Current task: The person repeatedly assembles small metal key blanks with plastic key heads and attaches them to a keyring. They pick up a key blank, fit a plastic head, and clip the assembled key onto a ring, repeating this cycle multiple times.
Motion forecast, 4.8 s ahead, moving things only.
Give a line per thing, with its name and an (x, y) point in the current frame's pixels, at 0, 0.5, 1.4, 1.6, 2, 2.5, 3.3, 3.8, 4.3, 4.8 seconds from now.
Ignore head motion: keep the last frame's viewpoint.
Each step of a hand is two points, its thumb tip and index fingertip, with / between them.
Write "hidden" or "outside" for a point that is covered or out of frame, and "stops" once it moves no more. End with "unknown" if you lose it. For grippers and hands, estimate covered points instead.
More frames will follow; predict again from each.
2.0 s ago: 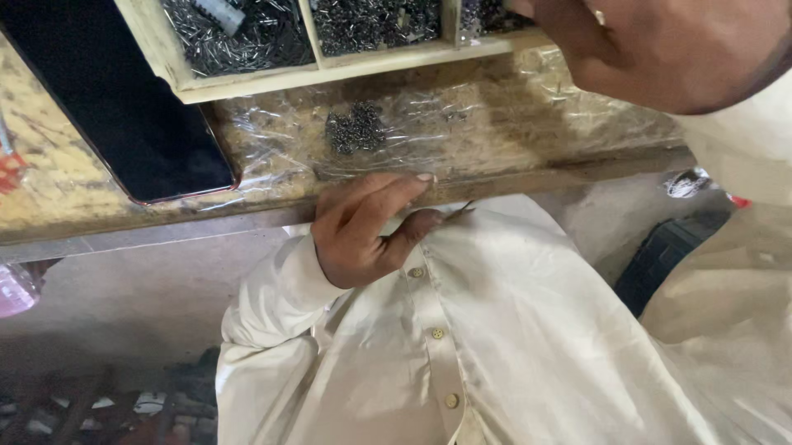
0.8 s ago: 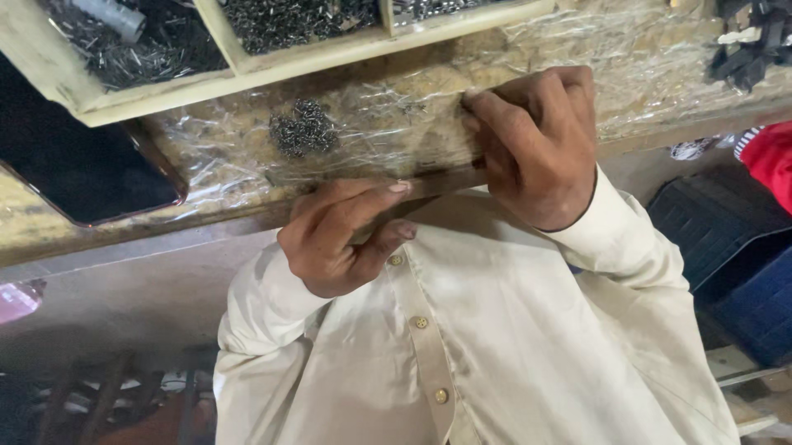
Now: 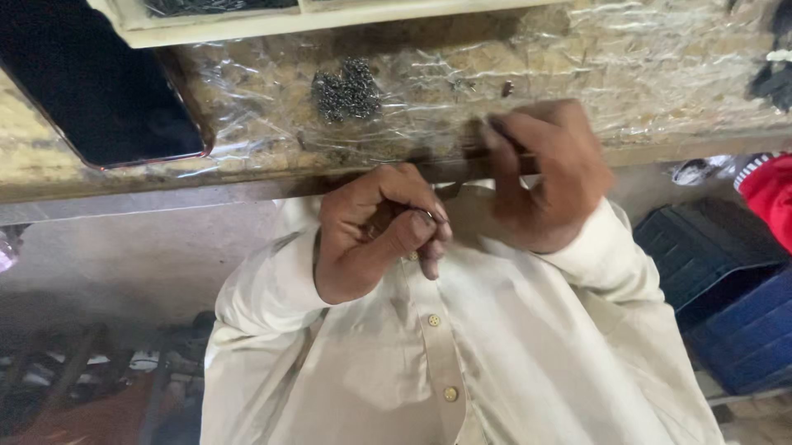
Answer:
small stack of metal lock wafers: (431, 216) (394, 237) (421, 216) (424, 216) (427, 228) (441, 224) (387, 206) (389, 198) (416, 212) (437, 223)
left hand: (415, 227)/(426, 218) (385, 238)/(395, 227) (423, 224)/(401, 221) (423, 224)/(408, 222) (409, 233)/(414, 227) (428, 233)/(425, 224) (393, 212)/(382, 196) (386, 202)/(382, 189) (409, 216)/(410, 212) (425, 224)/(430, 217)
right hand: (505, 135)/(519, 121) (471, 120)/(475, 122) (471, 217)/(471, 207) (470, 213)/(471, 210) (464, 226)/(460, 218) (465, 218)/(459, 214) (445, 152)/(435, 112) (422, 123)/(430, 97) (460, 217)/(460, 220) (464, 217)/(465, 221)

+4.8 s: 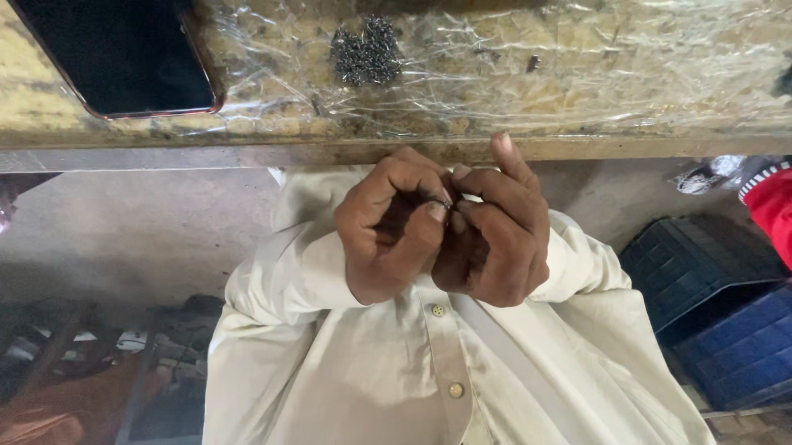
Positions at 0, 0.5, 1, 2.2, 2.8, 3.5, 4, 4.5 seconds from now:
gray slotted lock cylinder: hidden hidden hidden (465, 217) (465, 237) (439, 219) (442, 194) (445, 168)
small stack of metal lock wafers: (448, 206) (452, 215) (444, 197) (414, 213) (451, 226) hidden hidden hidden
left hand: (435, 206)/(441, 199) (439, 218)/(442, 210) (436, 204)/(437, 194) (406, 218)/(414, 214) (435, 240)/(425, 233) (416, 210)/(421, 194) (442, 194)/(445, 185) (427, 181)/(438, 175)
right hand: (475, 202)/(476, 205) (462, 215)/(483, 210) (455, 188)/(465, 177) (467, 213)/(481, 185) (479, 222)/(477, 203) unknown

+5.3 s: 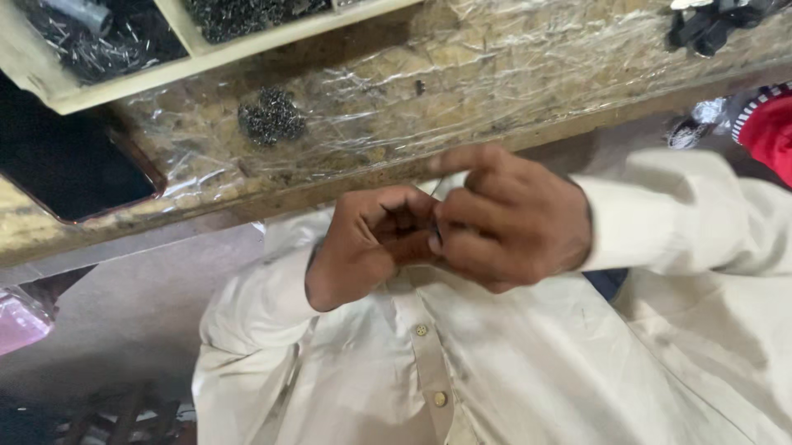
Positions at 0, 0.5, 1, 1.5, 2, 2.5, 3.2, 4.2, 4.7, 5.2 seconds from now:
bunch of black-headed keys on a ring: hidden hidden hidden (450, 216) (555, 97) (528, 18) stops
gray slotted lock cylinder: (387, 206) (394, 216) (383, 223) (376, 223) (475, 74) (449, 41) stops
blue keyhole cap: (438, 231) (406, 216) (392, 223) (387, 222) (497, 85) (471, 31) stops
small stack of metal lock wafers: hidden hidden hidden hidden hidden hidden (339, 218) (359, 240) (355, 254) (369, 220)
left hand: (436, 245)/(440, 213) (412, 228)/(411, 201) (403, 227)/(399, 200) (397, 224)/(381, 198) (399, 227)/(332, 154) (400, 239)/(366, 184) (344, 225)/(359, 225) (350, 244)/(354, 235) (353, 246)/(357, 239) (369, 219)/(364, 210)
right hand: (425, 224)/(451, 215) outside (610, 101)/(615, 51) (454, 217)/(454, 203) (479, 136)/(470, 102) (491, 122)/(488, 104) (439, 142)/(428, 98) (413, 164)/(375, 139) (444, 130)/(445, 119) (447, 147)/(428, 122)

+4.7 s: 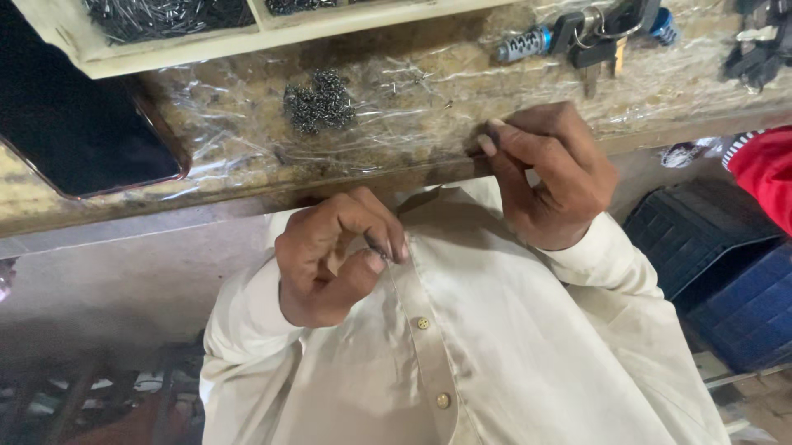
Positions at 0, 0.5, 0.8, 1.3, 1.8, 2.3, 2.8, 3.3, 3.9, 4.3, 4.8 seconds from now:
small stack of metal lock wafers: (380, 253) (395, 218) (389, 222) (395, 215) (393, 212) (391, 217) (375, 273) (423, 225) (408, 226) (385, 189) (356, 212)
left hand: (378, 245)/(383, 239) (394, 217)/(393, 208) (384, 220)/(387, 210) (391, 212)/(391, 202) (390, 210)/(392, 200) (387, 215)/(388, 206) (386, 261)/(390, 249) (412, 237)/(409, 227) (405, 231)/(402, 216) (386, 193)/(373, 178) (361, 209)/(362, 187)
right hand: (480, 132)/(489, 124) (476, 149)/(468, 123) (492, 135)/(509, 134) (438, 182)/(439, 138) (478, 149)/(490, 128) (452, 142)/(449, 128) (490, 200)/(490, 195) (447, 221)/(445, 213) (433, 214)/(423, 202) outside (385, 139)/(347, 157)

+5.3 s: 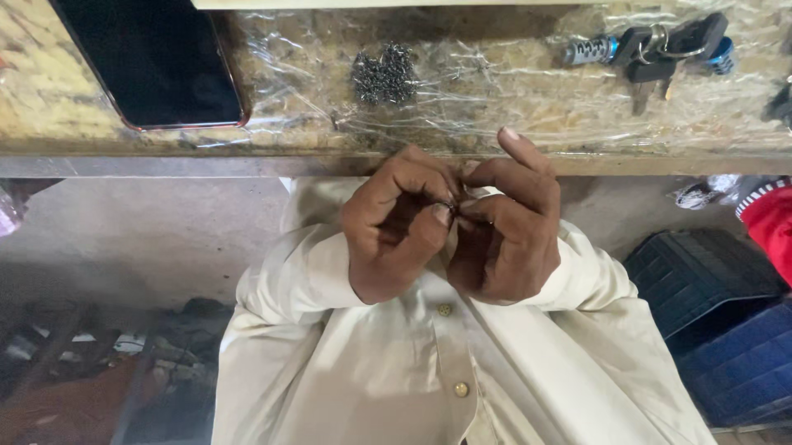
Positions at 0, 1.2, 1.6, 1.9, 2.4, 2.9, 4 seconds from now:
gray slotted lock cylinder: hidden hidden hidden hidden hidden (465, 195) (462, 262)
small stack of metal lock wafers: (450, 209) (463, 208) (469, 201) (473, 187) (465, 152) (437, 217) (448, 253)
left hand: (436, 208)/(437, 202) (454, 211)/(458, 204) (455, 206)/(458, 204) (452, 191)/(458, 182) (452, 165)/(454, 150) (424, 215)/(429, 209) (434, 271)/(428, 259)
right hand: (460, 202)/(481, 201) (487, 206)/(501, 198) (494, 195)/(501, 192) (494, 171)/(507, 160) unknown

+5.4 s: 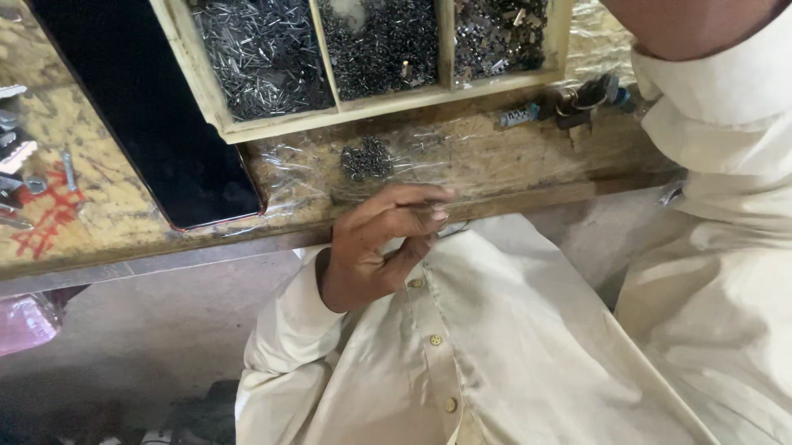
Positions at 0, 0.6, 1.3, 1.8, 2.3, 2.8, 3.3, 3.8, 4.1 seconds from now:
bunch of black-headed keys on a ring: (584, 101) (584, 101) (584, 101) (584, 101) (541, 120) (570, 194) (515, 229) (613, 199) hidden
gray slotted lock cylinder: (514, 117) (514, 117) (514, 117) (514, 117) (514, 117) (544, 146) (526, 163) (570, 155) hidden
gray slotted lock cylinder: (431, 208) (428, 220) (425, 234) (431, 249) (438, 264) (451, 232) (450, 241) (567, 214) hidden
blue keyhole cap: (533, 111) (533, 111) (533, 111) (533, 111) (533, 111) (546, 159) (522, 186) (591, 167) hidden
blue keyhole cap: hidden hidden (473, 239) (440, 288) (447, 266) (461, 233) (461, 242) (589, 221) hidden
left hand: (433, 234)/(436, 224) (433, 233)/(436, 221) (416, 248)/(419, 247) (441, 293)/(431, 250) (443, 268)/(444, 249) (460, 241)/(461, 218) (459, 244)/(454, 218) (456, 262)/(422, 192) (439, 244)/(419, 200)

